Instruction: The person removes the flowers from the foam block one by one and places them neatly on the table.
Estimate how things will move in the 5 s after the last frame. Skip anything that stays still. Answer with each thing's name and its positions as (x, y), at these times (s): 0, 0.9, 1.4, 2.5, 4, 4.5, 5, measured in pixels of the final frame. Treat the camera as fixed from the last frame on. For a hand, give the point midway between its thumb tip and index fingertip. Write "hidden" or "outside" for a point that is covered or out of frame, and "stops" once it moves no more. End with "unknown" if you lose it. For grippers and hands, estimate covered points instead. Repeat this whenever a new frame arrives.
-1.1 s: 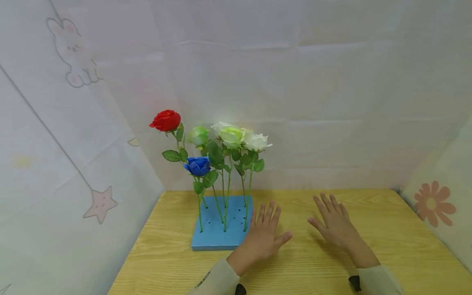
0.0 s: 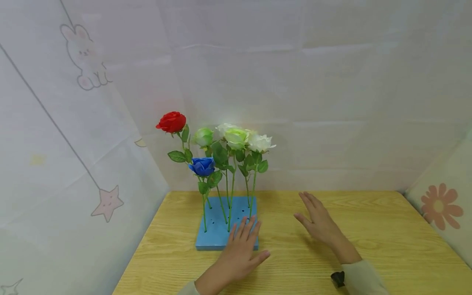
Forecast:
left hand: (259, 235) (237, 236) (220, 236) (199, 227) (203, 224) (206, 223) unknown
right hand: (291, 203) (280, 202) (276, 201) (266, 200) (255, 199) (251, 200) (249, 202)

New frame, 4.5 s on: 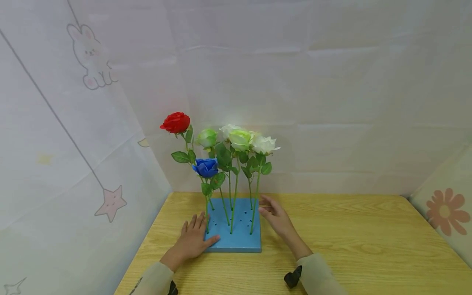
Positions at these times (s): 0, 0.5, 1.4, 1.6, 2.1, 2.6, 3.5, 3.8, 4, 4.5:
white artificial rose: (257, 184) (257, 184) (257, 184) (257, 184) (258, 184) (263, 181) (277, 176) (284, 177) (288, 180) (297, 185)
right hand: (254, 202) (252, 204) (248, 207) (247, 208) (244, 212) (247, 207) (264, 199) (272, 200) (276, 202) (285, 206)

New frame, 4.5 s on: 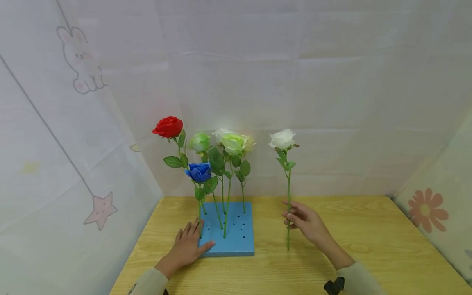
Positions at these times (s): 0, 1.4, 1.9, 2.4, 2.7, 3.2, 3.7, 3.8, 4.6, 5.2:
white artificial rose: (289, 188) (280, 216) (279, 224) (276, 228) (274, 235) (269, 241) (268, 242) (267, 241) (263, 242) (263, 242)
right hand: (278, 209) (272, 234) (270, 241) (268, 245) (265, 249) (261, 255) (260, 256) (260, 255) (259, 253) (247, 221)

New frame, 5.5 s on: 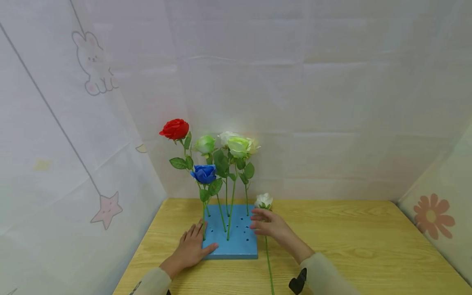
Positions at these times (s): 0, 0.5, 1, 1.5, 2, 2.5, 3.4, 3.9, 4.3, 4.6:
light green artificial rose: (234, 189) (234, 189) (234, 189) (234, 189) (234, 189) (237, 182) (254, 185) (271, 193) (281, 205) (289, 210)
right hand: (245, 216) (233, 210) (226, 210) (220, 215) (220, 215) (222, 208) (243, 211) (259, 218) (271, 227) (279, 232)

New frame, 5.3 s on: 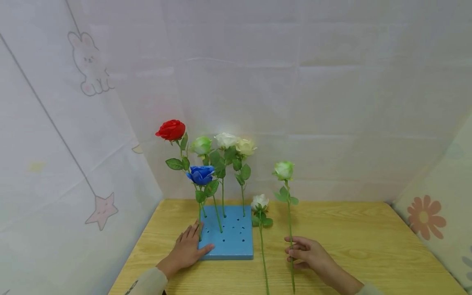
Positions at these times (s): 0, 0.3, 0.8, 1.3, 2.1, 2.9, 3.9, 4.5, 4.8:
light green artificial rose: (290, 223) (291, 230) (290, 236) (290, 240) (288, 247) (284, 249) stops
right hand: (281, 246) (282, 251) (282, 256) (282, 259) (281, 263) (284, 265) (269, 239) (253, 227) (246, 223)

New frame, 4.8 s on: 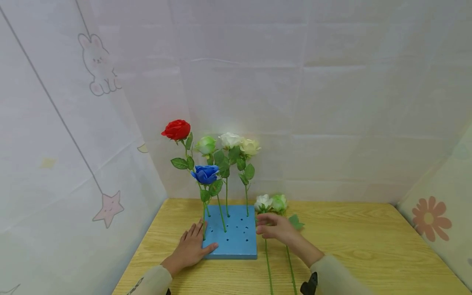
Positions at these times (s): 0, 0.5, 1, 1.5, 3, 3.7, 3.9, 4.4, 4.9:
right hand: (250, 222) (241, 218) (231, 216) (224, 215) (203, 214) (197, 216) stops

